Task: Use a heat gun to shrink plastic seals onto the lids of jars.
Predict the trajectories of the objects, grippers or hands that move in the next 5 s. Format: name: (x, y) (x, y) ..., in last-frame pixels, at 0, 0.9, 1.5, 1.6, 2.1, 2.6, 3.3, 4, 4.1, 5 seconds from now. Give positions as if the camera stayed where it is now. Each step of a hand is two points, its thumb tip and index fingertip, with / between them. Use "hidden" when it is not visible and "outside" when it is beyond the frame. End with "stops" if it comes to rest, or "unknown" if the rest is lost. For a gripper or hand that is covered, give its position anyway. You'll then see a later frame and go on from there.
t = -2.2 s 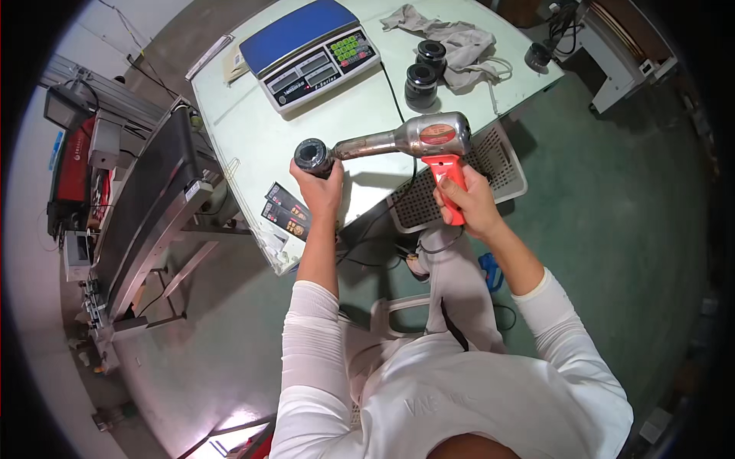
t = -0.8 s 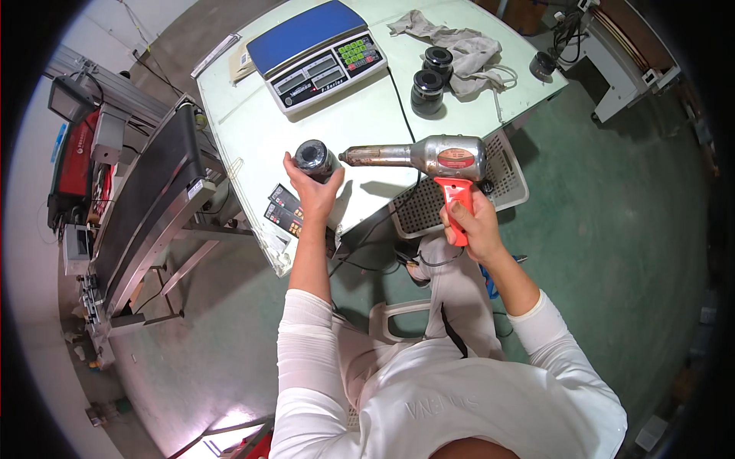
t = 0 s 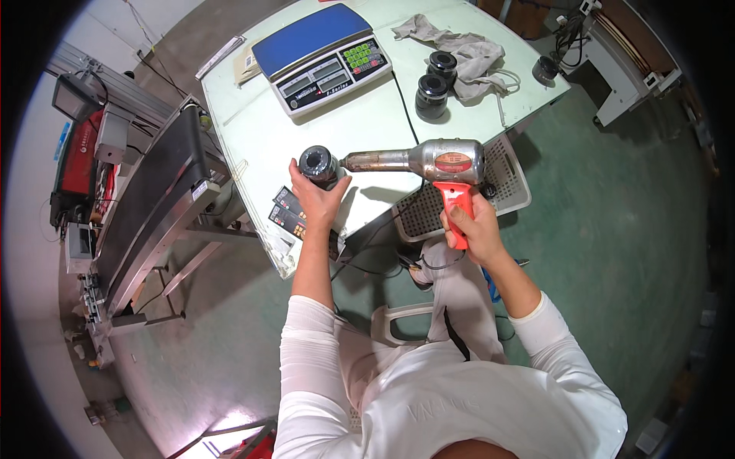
metal heat gun with red handle: hidden (439, 163) (439, 160) (439, 159) (429, 161) (428, 161) (419, 163) (422, 163) (424, 162) (427, 155)

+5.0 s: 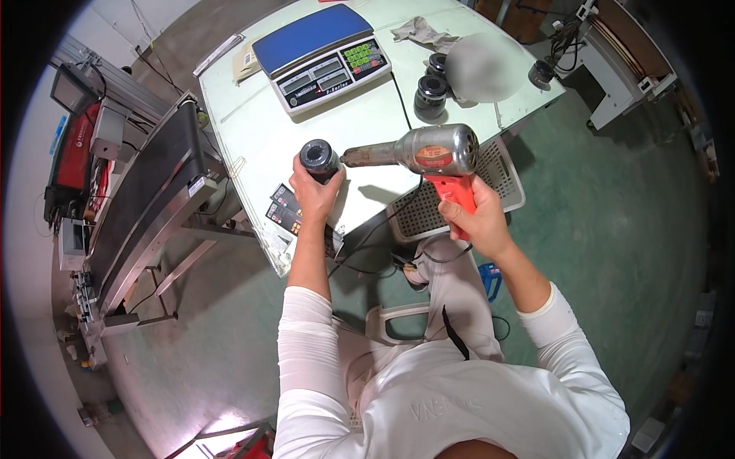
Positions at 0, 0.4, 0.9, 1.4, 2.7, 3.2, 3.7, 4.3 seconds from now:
metal heat gun with red handle: (428, 154) (372, 115) (306, 99) (308, 99) (536, 155) (595, 178) (584, 181) (589, 185)
dark glass jar with black lid: (320, 161) (322, 159) (325, 163) (324, 162) (326, 175) (334, 213) (336, 246) (325, 210)
left hand: (342, 174)/(298, 154) (349, 171)/(307, 156) (350, 170)/(313, 158) (350, 171)/(309, 158) (339, 184)/(326, 171) (330, 231)/(347, 186) (326, 289)/(361, 210) (363, 225)/(299, 185)
right hand: (440, 203)/(442, 181) (409, 162)/(412, 131) (344, 133)/(372, 113) (348, 132)/(376, 116) (553, 237)/(539, 185) (608, 262)/(572, 206) (596, 245)/(561, 213) (600, 243)/(566, 214)

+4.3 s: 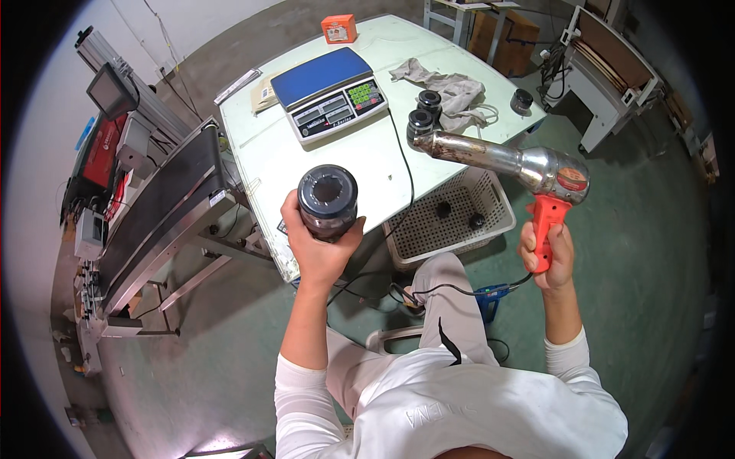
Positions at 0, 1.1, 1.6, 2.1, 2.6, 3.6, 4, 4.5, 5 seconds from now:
metal heat gun with red handle: (544, 176) (544, 188) (531, 191) (508, 197) (461, 243) (417, 269) (388, 284) (339, 311) (309, 303)
dark glass jar with black lid: (328, 204) (318, 223) (315, 198) (322, 198) (321, 186) (328, 158) stops
left hand: (359, 221)/(310, 187) (316, 217)/(294, 213) (341, 209)/(312, 192) (326, 207)/(328, 189) (336, 194)/(320, 181) (356, 207)/(334, 200) (384, 306)/(386, 314) (329, 317)/(330, 328) (310, 303)/(302, 310)
right hand: (562, 221)/(530, 205) (564, 239)/(528, 216) (552, 229)/(520, 219) (516, 245)/(499, 229) (458, 268)/(458, 266) (411, 278)/(411, 282) (380, 293)/(379, 301) (368, 315)/(369, 322) (386, 314)/(389, 321)

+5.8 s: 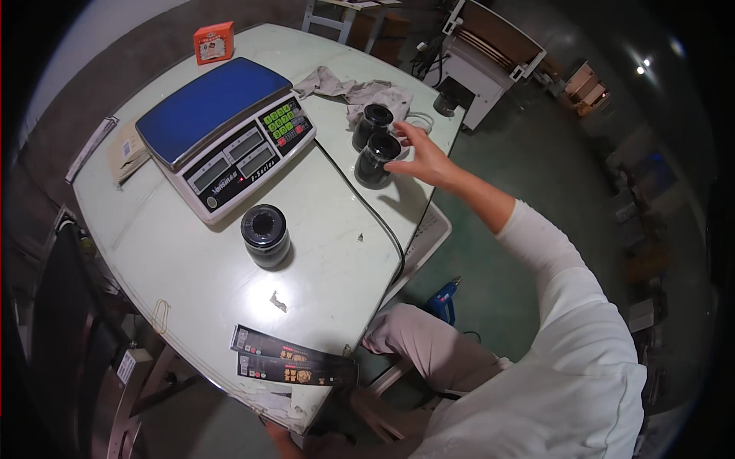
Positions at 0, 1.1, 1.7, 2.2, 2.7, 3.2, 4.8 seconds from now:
dark glass jar with black lid: (378, 160) (509, 406) (518, 415) (547, 407) (545, 402) (495, 426) (530, 402)
left hand: (290, 406)/(283, 404) (523, 439)/(489, 385) (531, 405)/(494, 436) (524, 406)/(567, 426) (530, 397)/(546, 434) (519, 408)/(476, 415) (519, 442)/(532, 376)
right hand: (389, 164)/(396, 124) (554, 393)/(512, 382) (570, 420)/(529, 383) (591, 402)/(543, 401) (580, 413)/(555, 402) (526, 439)/(533, 418) (562, 405)/(537, 367)

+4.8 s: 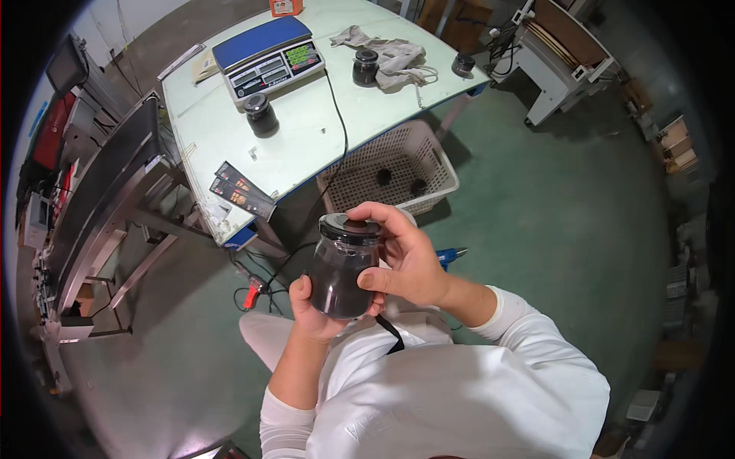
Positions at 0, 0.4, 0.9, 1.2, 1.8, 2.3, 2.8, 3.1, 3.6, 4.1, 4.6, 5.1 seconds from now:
dark glass jar with black lid: (345, 266) (364, 249) (364, 246) (361, 244) (356, 244) (353, 262) (344, 260) (351, 271) (359, 276) (349, 266) (331, 266) (321, 264)
left hand: (294, 279)/(371, 251) (309, 243)/(376, 237) (328, 255)/(363, 232) (320, 246)/(368, 235) (308, 244)/(364, 234) (382, 299)/(350, 232) (366, 276)/(320, 231) (361, 284)/(333, 237) (361, 300)/(344, 248) (350, 285)/(331, 242) (331, 277)/(311, 239) (333, 272)/(295, 240)
right hand: (360, 281)/(351, 212) (377, 266)/(379, 198) (384, 260)/(379, 209) (382, 257)/(375, 210) (379, 251)/(369, 210) (376, 278)/(362, 250) (376, 274)/(367, 238) (373, 256)/(352, 236) (376, 256)/(359, 244) (370, 249)/(369, 239) (344, 241)/(348, 230) (338, 241)/(346, 238)

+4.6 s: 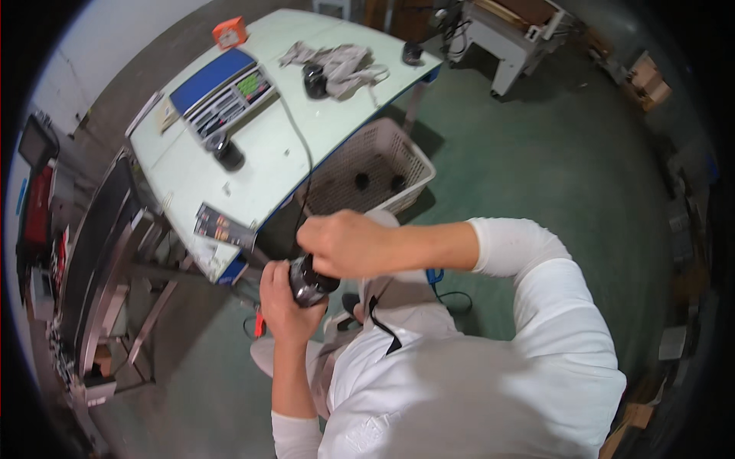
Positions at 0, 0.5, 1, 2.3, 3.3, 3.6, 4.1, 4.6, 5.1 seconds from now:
dark glass jar with black lid: (311, 281) (300, 282) (237, 272) (290, 296) (263, 293) (273, 292) (247, 296) (269, 299) (278, 287)
clear plastic shrink seal: hidden hidden hidden hidden (255, 260) (272, 255) (294, 198) (291, 228) (315, 247)
left hand: (316, 291)/(287, 261) (316, 287)/(271, 265) (269, 276)/(230, 264) (308, 286)/(268, 257) (261, 320)/(273, 263) (283, 320)/(284, 263) (244, 314)/(255, 268) (267, 330)/(283, 267) (300, 305)/(282, 265)
right hand: (317, 255)/(317, 244) (309, 258)/(317, 253) (304, 282)/(310, 270) (260, 290)/(260, 282) (260, 243)/(261, 237) (281, 254)/(279, 249) (292, 287)/(313, 264) (289, 254)/(292, 254) (318, 259)/(309, 229)

